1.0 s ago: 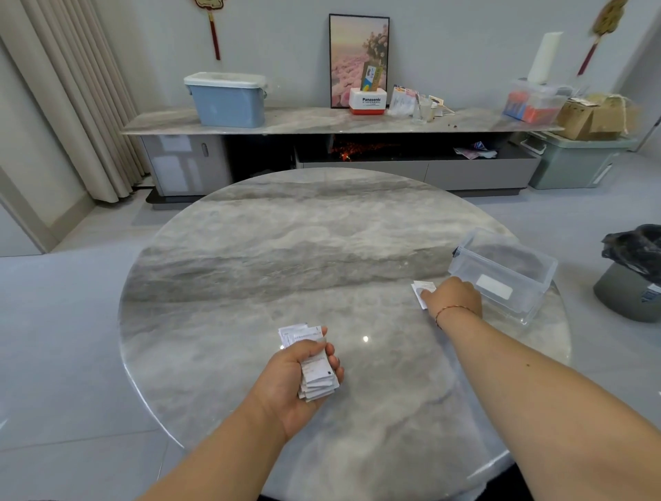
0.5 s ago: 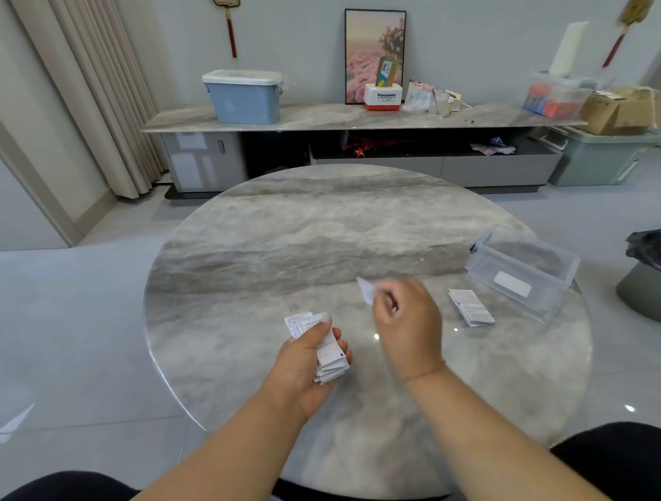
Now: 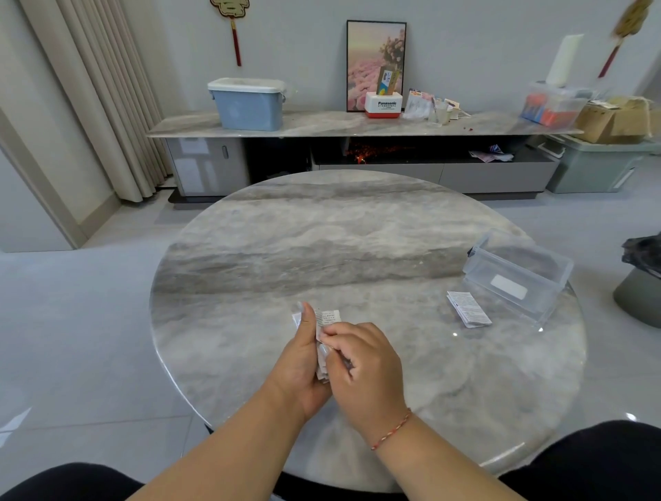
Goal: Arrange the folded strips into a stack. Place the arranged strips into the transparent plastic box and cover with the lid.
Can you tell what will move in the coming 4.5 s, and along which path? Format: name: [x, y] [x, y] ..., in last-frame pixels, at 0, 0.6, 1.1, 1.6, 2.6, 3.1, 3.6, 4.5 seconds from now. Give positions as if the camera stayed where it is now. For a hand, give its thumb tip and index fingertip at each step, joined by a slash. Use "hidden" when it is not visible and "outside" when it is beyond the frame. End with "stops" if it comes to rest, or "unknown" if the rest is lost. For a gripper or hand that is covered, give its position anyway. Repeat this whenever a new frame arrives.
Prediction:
stack of folded white paper strips: [319, 349] [324, 356] [329, 355] [334, 357] [371, 353] [373, 360] [449, 301] [535, 246]
folded white paper strip: [329, 325] [327, 346] [331, 346] hidden hidden hidden hidden hidden
folded white paper strip: [468, 309] [461, 296] [443, 295] [340, 345] hidden hidden hidden hidden
transparent plastic box: [516, 276] [516, 276] [516, 276] [516, 276] [516, 276] [516, 276] [516, 276] [501, 275]
left hand: [307, 299]/[353, 328] [342, 322]/[342, 327] [340, 314]/[347, 327] [333, 313]/[361, 328] [375, 375]/[360, 312] [377, 380]/[368, 332] [443, 318]/[434, 273] [451, 265]/[450, 259]
right hand: [333, 344]/[318, 336] [459, 291]/[468, 286] [452, 290]/[452, 305] [339, 329]/[343, 345] [379, 371]/[384, 352] [386, 376]/[384, 366] [456, 304]/[457, 297] [544, 252]/[546, 247]

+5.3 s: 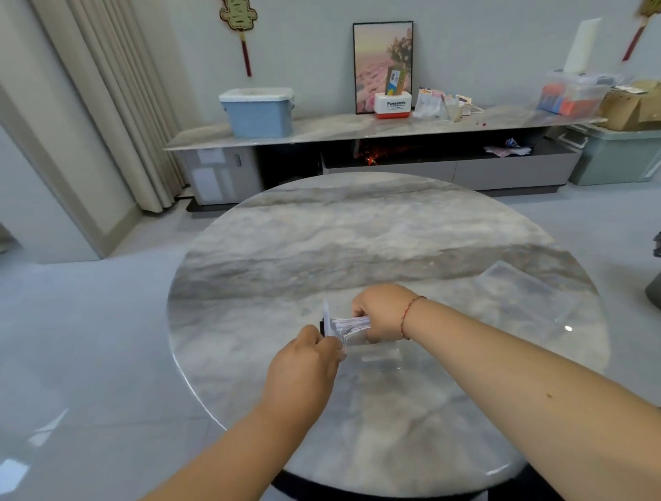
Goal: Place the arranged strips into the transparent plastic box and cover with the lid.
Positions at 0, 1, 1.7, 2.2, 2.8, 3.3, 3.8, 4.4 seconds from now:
stack of folded white paper strips: [351, 326] [361, 317] stops
transparent plastic box: [372, 336] [374, 327] [379, 320] [375, 324] [371, 328] [372, 326] [366, 316] [372, 288]
transparent plastic lid: [527, 294] hidden [502, 292] [400, 290] [370, 308] [372, 308] [367, 299] [373, 272]
left hand: [338, 359]/[333, 359] [339, 359]/[332, 332] [344, 326]/[332, 315] [318, 311]/[326, 325] [333, 308]/[328, 326] [332, 305]/[323, 321] [326, 297]/[324, 313] [349, 289]/[339, 271]
right hand: [366, 330]/[358, 323] [417, 261]/[415, 255] [494, 325]/[519, 292] [427, 323]/[410, 260] [402, 340]/[374, 282] [386, 343]/[374, 282] [379, 326]/[400, 270] [391, 291]/[402, 253]

